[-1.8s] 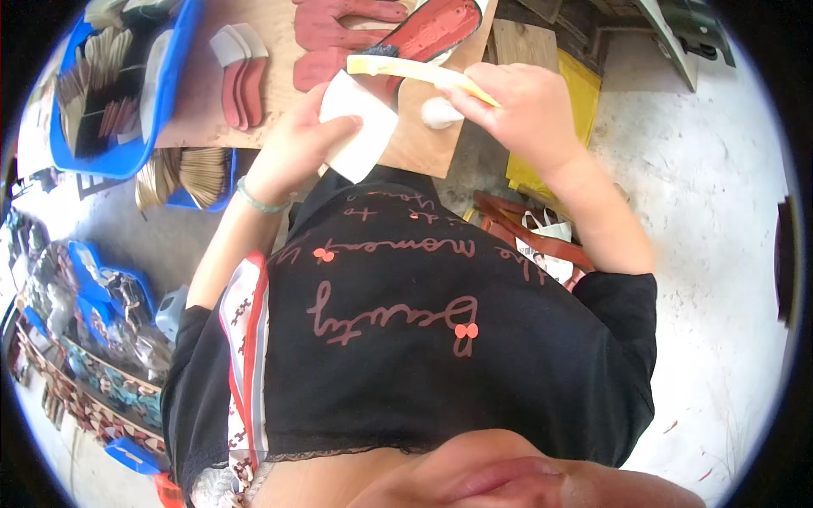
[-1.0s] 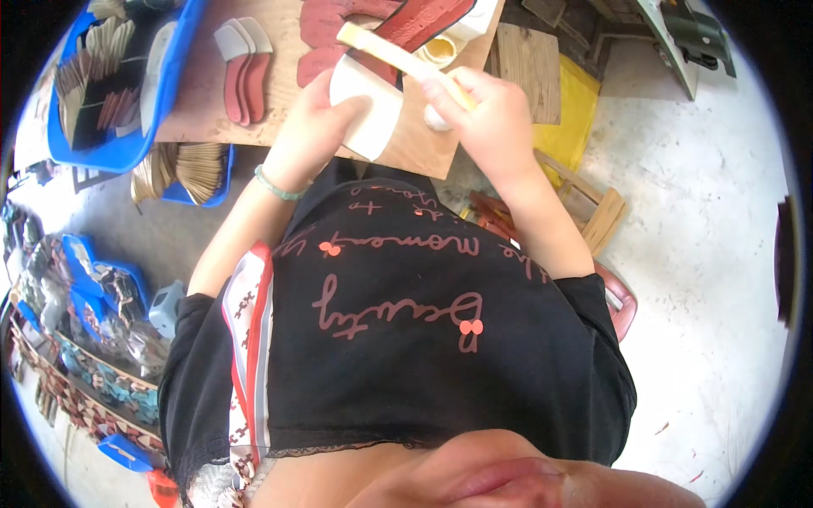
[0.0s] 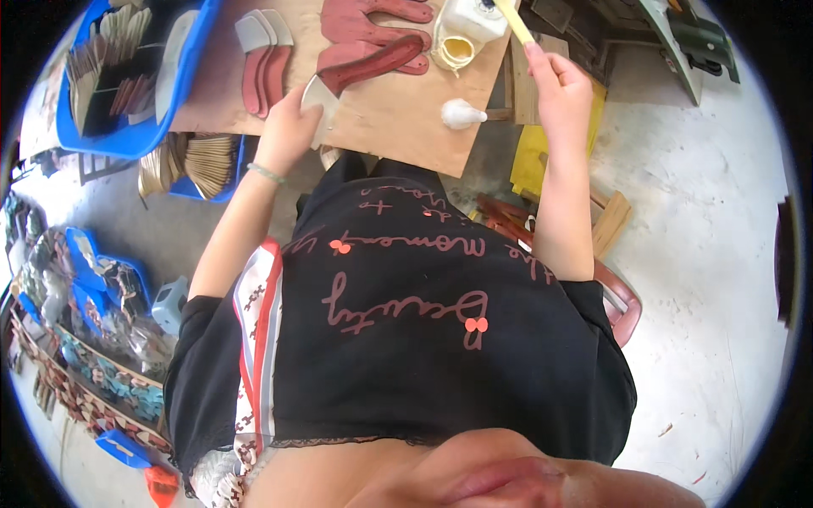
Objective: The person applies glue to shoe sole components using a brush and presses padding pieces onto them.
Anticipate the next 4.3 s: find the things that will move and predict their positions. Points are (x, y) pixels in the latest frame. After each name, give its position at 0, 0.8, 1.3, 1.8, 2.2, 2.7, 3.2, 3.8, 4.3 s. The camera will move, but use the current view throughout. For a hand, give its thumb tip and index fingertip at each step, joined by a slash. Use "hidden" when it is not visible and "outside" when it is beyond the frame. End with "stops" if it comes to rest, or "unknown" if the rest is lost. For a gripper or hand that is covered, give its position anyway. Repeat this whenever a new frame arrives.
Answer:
yellow-handled glue brush: (517, 25) (497, 89) (495, 89) (509, 97) (503, 89) (438, 50) (502, 54) (483, 76) (468, 58)
red shoe sole with white pad: (353, 70) (392, 95) (375, 100) (395, 98) stops
red shoe sole with white pad: (253, 60) (253, 60) (253, 60) (253, 60) (252, 54) (301, 48) (395, 93) (317, 61) (340, 63)
left hand: (318, 106)/(316, 88) (343, 114)/(355, 100) (347, 118)/(354, 89) (300, 83)/(266, 68) (263, 73)/(236, 73) (326, 60)/(333, 32) (321, 104)/(350, 95) (270, 100)/(288, 87) (304, 109)/(316, 89)
right hand: (526, 45)/(527, 67) (508, 111)/(510, 132) (506, 115)/(508, 135) (515, 119)/(517, 139) (512, 108)/(517, 128) (411, 91)/(422, 95) (463, 74)/(458, 74) (493, 79)/(504, 90) (482, 60)/(488, 66)

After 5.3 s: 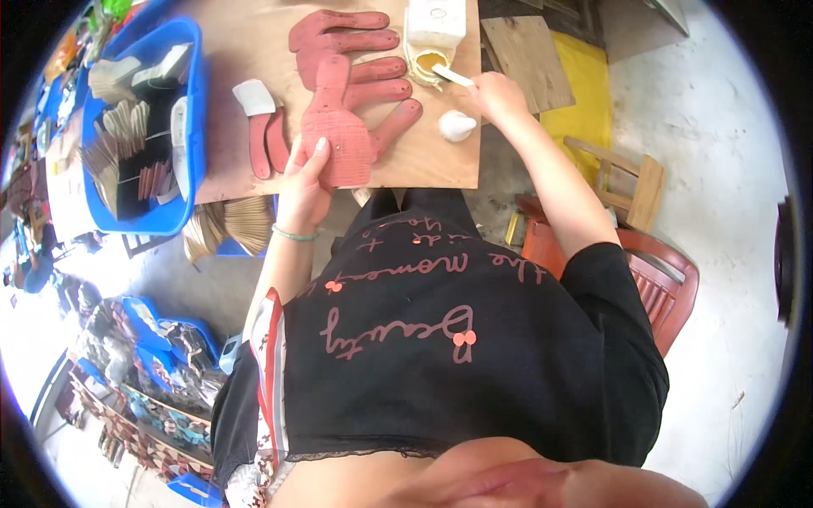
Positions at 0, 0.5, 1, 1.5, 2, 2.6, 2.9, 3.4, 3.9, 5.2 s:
yellow-handled glue brush: (456, 77) (450, 91) (441, 127) (471, 94) (504, 79) (521, 69) (463, 100) (434, 93) (467, 75) (493, 47)
red shoe sole with white pad: (333, 121) (364, 97) (383, 103) (377, 108) (376, 111) (396, 129) (403, 130) (382, 96) (326, 74) (407, 49)
left hand: (323, 139)/(326, 118) (345, 108)/(356, 93) (362, 112)/(376, 95) (347, 135)/(364, 106) (335, 149)/(350, 109) (351, 168)/(362, 135) (373, 159)/(371, 135) (368, 133)/(365, 120) (339, 99)/(341, 118) (386, 80)/(436, 94)
right hand: (469, 81)/(477, 85) (486, 111)/(483, 105) (476, 156)/(473, 142) (496, 131)/(500, 118) (528, 111)/(529, 97) (558, 101)/(553, 86) (515, 126)/(507, 111) (478, 122)/(468, 107) (502, 103)/(492, 108) (437, 82)/(456, 80)

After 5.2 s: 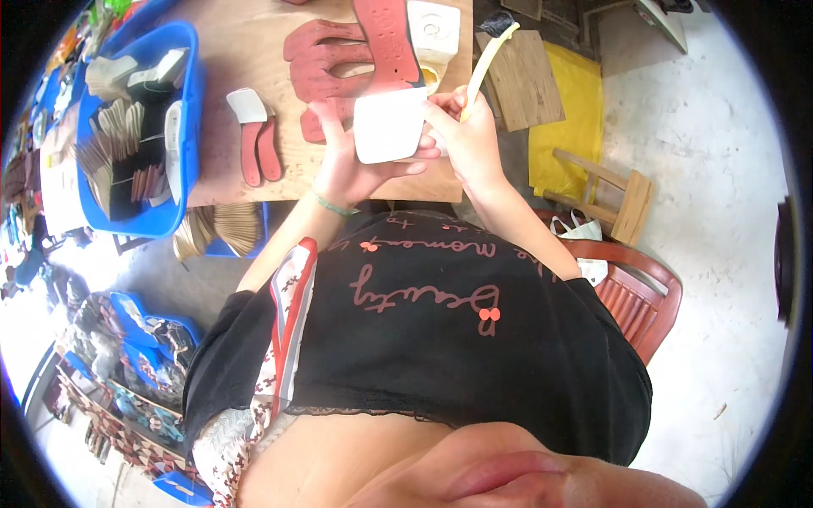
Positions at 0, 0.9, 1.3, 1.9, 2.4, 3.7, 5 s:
yellow-handled glue brush: (480, 70) (452, 115) (509, 60) (503, 69) (543, 52) (405, 147) (479, 144)
red shoe sole with white pad: (394, 74) (363, 100) (370, 117) (378, 121) (393, 137) (393, 129) (353, 123)
left hand: (372, 104)/(421, 118) (347, 137)/(374, 138) (353, 164)/(377, 165) (356, 178)/(377, 172) (361, 201)/(378, 192) (378, 184)/(392, 175) (344, 181)/(368, 157)
right hand: (423, 104)/(442, 102) (476, 139)/(506, 142) (511, 85)/(547, 101) (522, 101)/(557, 115) (549, 76)/(590, 93) (422, 172)/(448, 172) (495, 184)/(517, 191)

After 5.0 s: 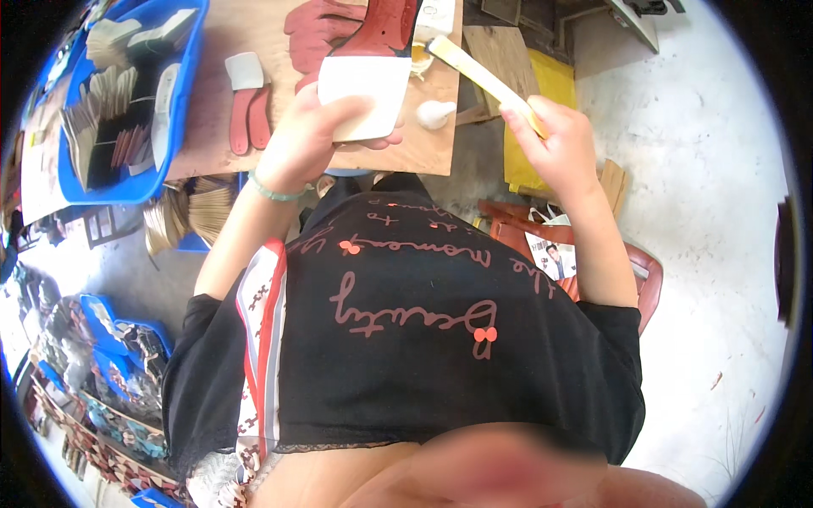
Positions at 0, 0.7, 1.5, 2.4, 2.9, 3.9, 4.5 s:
yellow-handled glue brush: (486, 81) (418, 104) (435, 128) (368, 87) (371, 112) (503, 66) (491, 83)
red shoe sole with white pad: (377, 48) (286, 109) (303, 122) (300, 130) (355, 100) (386, 127) (382, 135)
left hand: (364, 96)/(384, 86) (308, 154)/(336, 135) (322, 166)/(347, 148) (318, 171)/(345, 154) (364, 146)/(384, 134) (351, 168)/(341, 154) (374, 170)/(334, 147)
right hand: (503, 115)/(521, 126) (442, 137)/(457, 139) (457, 171)/(488, 185) (394, 123)/(444, 134) (400, 141)/(429, 143) (516, 92)/(510, 106) (506, 106)/(508, 126)

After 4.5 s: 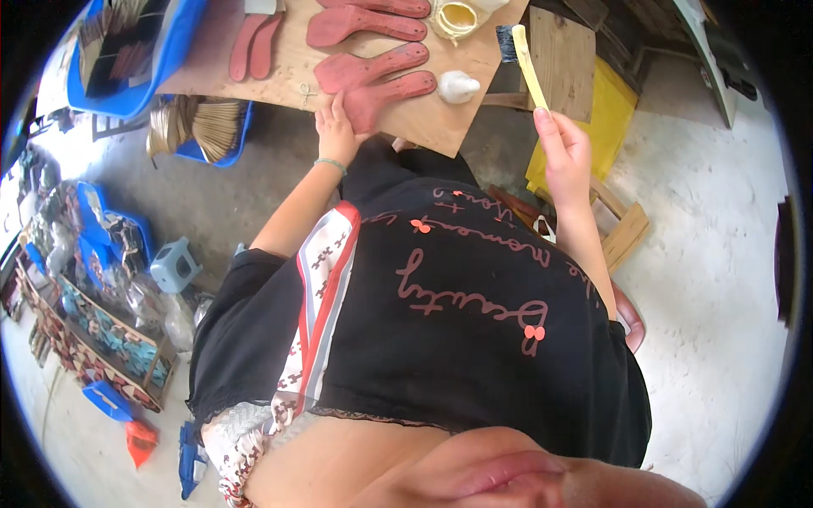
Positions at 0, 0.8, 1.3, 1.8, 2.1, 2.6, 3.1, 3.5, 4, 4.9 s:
yellow-handled glue brush: (530, 76) (524, 66) (513, 61) (435, 27) (449, 0) (440, 28) (485, 30) (473, 24) (478, 36) (480, 46)
red shoe sole with white pad: (250, 25) (250, 25) (252, 24) (258, 14) outside (311, 101) (276, 59) (290, 83) (309, 79) (383, 35)
left hand: (376, 127)/(339, 92) (351, 116)/(312, 85) (263, 46)/(236, 42) (305, 35)/(314, 28) (318, 24)/(350, 6) (258, 118)/(317, 103) (236, 111)/(263, 105) (262, 139)/(269, 114) (273, 123)/(284, 103) (356, 55)/(356, 41)
right hand: (537, 110)/(532, 134) (530, 99)/(531, 127) (517, 96)/(517, 125) (403, 73)/(424, 90) (373, 67)/(414, 62) (437, 96)/(448, 76) (492, 44)/(516, 65) (476, 25)/(491, 34) (483, 40)/(499, 53) (489, 56)/(503, 71)

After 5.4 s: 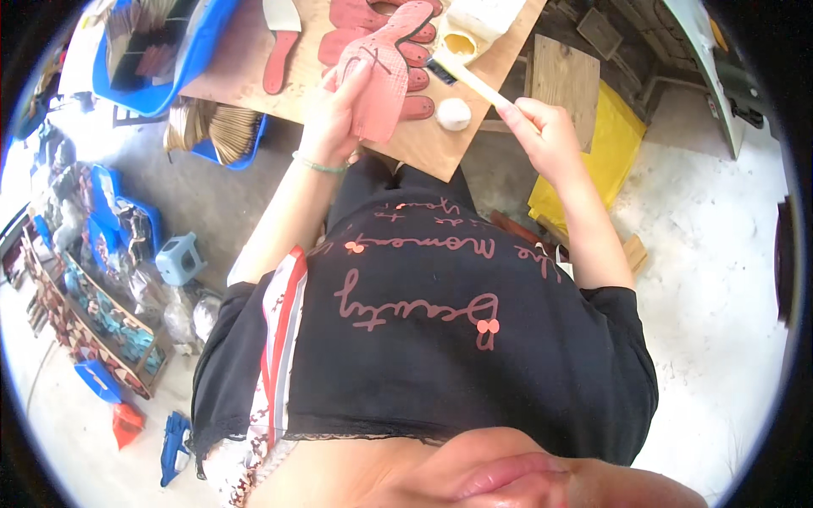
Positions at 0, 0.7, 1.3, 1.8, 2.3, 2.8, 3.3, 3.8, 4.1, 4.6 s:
yellow-handled glue brush: (475, 84) (490, 84) (547, 64) (570, 36) (567, 32) (473, 39) (440, 43) (473, 41) (454, 31) (454, 38)
red shoe sole with white pad: (380, 66) (405, 74) (401, 66) (391, 59) (402, 90) (407, 50) (393, 35) (379, 43) (419, 46) (411, 53)
left hand: (363, 65)/(370, 53) (374, 91)/(396, 67) (356, 100)/(399, 58) (322, 116)/(356, 53) (348, 161)/(356, 118) (403, 98)/(390, 70) (417, 76)/(395, 72) (318, 39)/(393, 23) (387, 48)/(440, 59) (416, 101)/(448, 87)
right hand: (502, 109)/(520, 129) (507, 120)/(521, 141) (559, 95)/(564, 125) (594, 72)/(589, 104) (603, 74)/(628, 115) (510, 84)/(536, 112) (482, 75)/(503, 112) (408, 110)/(450, 107) (411, 98)/(439, 86) (421, 133)/(460, 93)

